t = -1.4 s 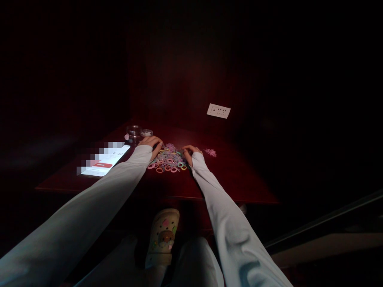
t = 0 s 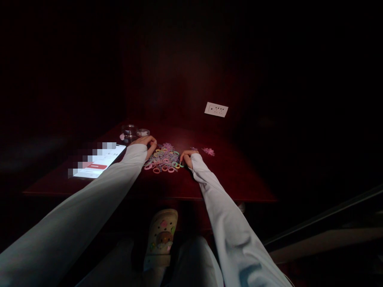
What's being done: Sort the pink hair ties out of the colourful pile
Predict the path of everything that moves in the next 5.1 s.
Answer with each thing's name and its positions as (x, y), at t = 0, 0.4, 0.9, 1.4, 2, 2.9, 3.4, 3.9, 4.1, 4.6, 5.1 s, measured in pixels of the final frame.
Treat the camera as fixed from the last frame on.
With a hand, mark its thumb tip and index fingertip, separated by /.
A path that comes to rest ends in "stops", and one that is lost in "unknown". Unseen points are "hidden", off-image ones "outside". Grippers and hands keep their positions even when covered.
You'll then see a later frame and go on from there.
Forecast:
left hand: (154, 142)/(155, 144) (154, 142)/(154, 144) (153, 142)/(154, 145) (154, 143)/(154, 145) (154, 145)/(155, 147) (161, 152)/(166, 152) (164, 153)/(166, 152) (163, 153)/(169, 149) (163, 153)/(168, 150) (163, 152)/(168, 150) (166, 152)/(167, 153)
right hand: (184, 156)/(180, 162) (186, 154)/(182, 159) (166, 147)/(165, 140) (164, 147)/(162, 144) (169, 152)/(166, 148) (179, 153)/(171, 154) (179, 151)/(174, 152) (170, 155)/(172, 153) (170, 155)/(171, 154) (169, 152)/(172, 153) (166, 155)/(168, 154)

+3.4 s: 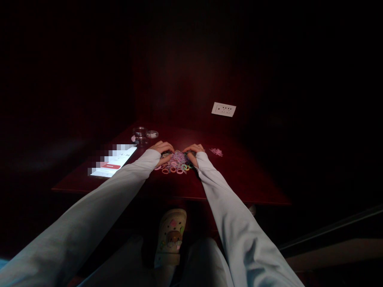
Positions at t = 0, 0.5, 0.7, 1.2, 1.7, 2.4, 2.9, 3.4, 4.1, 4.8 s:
small pink hair tie: hidden hidden hidden hidden (176, 154) (176, 151) (176, 152) (209, 144) (220, 151) hidden
right hand: (187, 152)/(182, 153) (178, 156)/(180, 154) (178, 156)/(179, 155) (177, 153)/(180, 154) (174, 156)/(176, 155) (175, 157)/(176, 154) (175, 156)/(176, 155) (210, 145)/(210, 148) (220, 149)/(221, 154) (219, 151)/(217, 148)

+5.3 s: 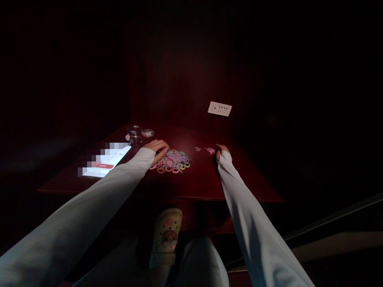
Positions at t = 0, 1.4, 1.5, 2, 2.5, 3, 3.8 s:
left hand: (166, 149)/(168, 150) (166, 157)/(165, 156) (168, 158)/(166, 157) (169, 160)/(168, 160) (171, 162)/(169, 161) (171, 158)/(169, 159) (170, 153)/(166, 155)
right hand: (218, 151)/(213, 144) (176, 156)/(172, 154) (176, 156)/(172, 154) (177, 156)/(172, 155) (177, 156)/(172, 156) (175, 156)/(172, 155) (172, 156)/(170, 157)

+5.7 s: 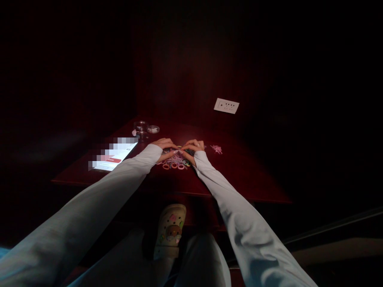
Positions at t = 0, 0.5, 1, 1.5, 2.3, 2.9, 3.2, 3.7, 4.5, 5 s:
small pink hair tie: (179, 150) (178, 148) (185, 147) (226, 148) hidden hidden hidden hidden hidden hidden
left hand: (176, 150)/(177, 150) (177, 153)/(177, 152) (176, 150)/(177, 146) (172, 147)/(177, 143) (168, 140)/(173, 138) (161, 140)/(168, 139) (159, 143)/(166, 142) (162, 143)/(167, 145) (173, 149)/(171, 151) (175, 150)/(171, 151)
right hand: (178, 150)/(178, 149) (178, 149)/(179, 149) (185, 145)/(185, 147) (227, 146)/(226, 150) (227, 149)/(224, 150) (182, 142)/(173, 145) (173, 150)/(168, 157) (166, 159)/(167, 156) (172, 147)/(171, 152) (172, 149)/(171, 153)

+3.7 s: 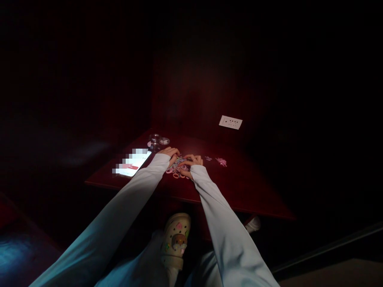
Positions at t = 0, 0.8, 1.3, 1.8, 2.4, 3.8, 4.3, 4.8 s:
left hand: (174, 155)/(178, 156) (184, 161)/(182, 162) (185, 161)/(181, 162) (182, 157)/(179, 160) stops
right hand: (177, 169)/(178, 167) (183, 159)/(182, 163) (182, 160)/(181, 164) (187, 157)/(183, 160) (184, 160)/(182, 162) (187, 157)/(186, 160) stops

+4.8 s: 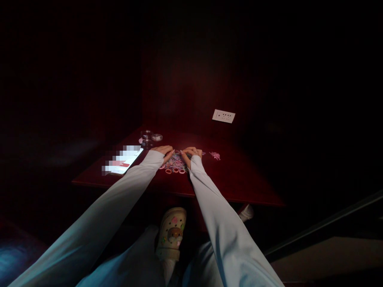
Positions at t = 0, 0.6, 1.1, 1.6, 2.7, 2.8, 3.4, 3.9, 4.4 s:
small pink hair tie: (178, 151) (216, 150) (216, 154) hidden hidden hidden hidden hidden hidden
left hand: (172, 151)/(170, 154) (171, 152)/(168, 156) (171, 153)/(167, 158) (165, 147)/(166, 147) (168, 157)/(181, 155) (168, 157)/(180, 157) (169, 157)/(178, 155) (172, 159)/(176, 159) (172, 158)/(173, 160)
right hand: (180, 151)/(179, 153) (218, 149)/(216, 152) (220, 151)/(219, 155) (199, 154)/(195, 151) (193, 159)/(185, 156) (193, 158)/(185, 156) (191, 157)/(182, 158) (188, 155)/(182, 157) (187, 155)/(181, 159)

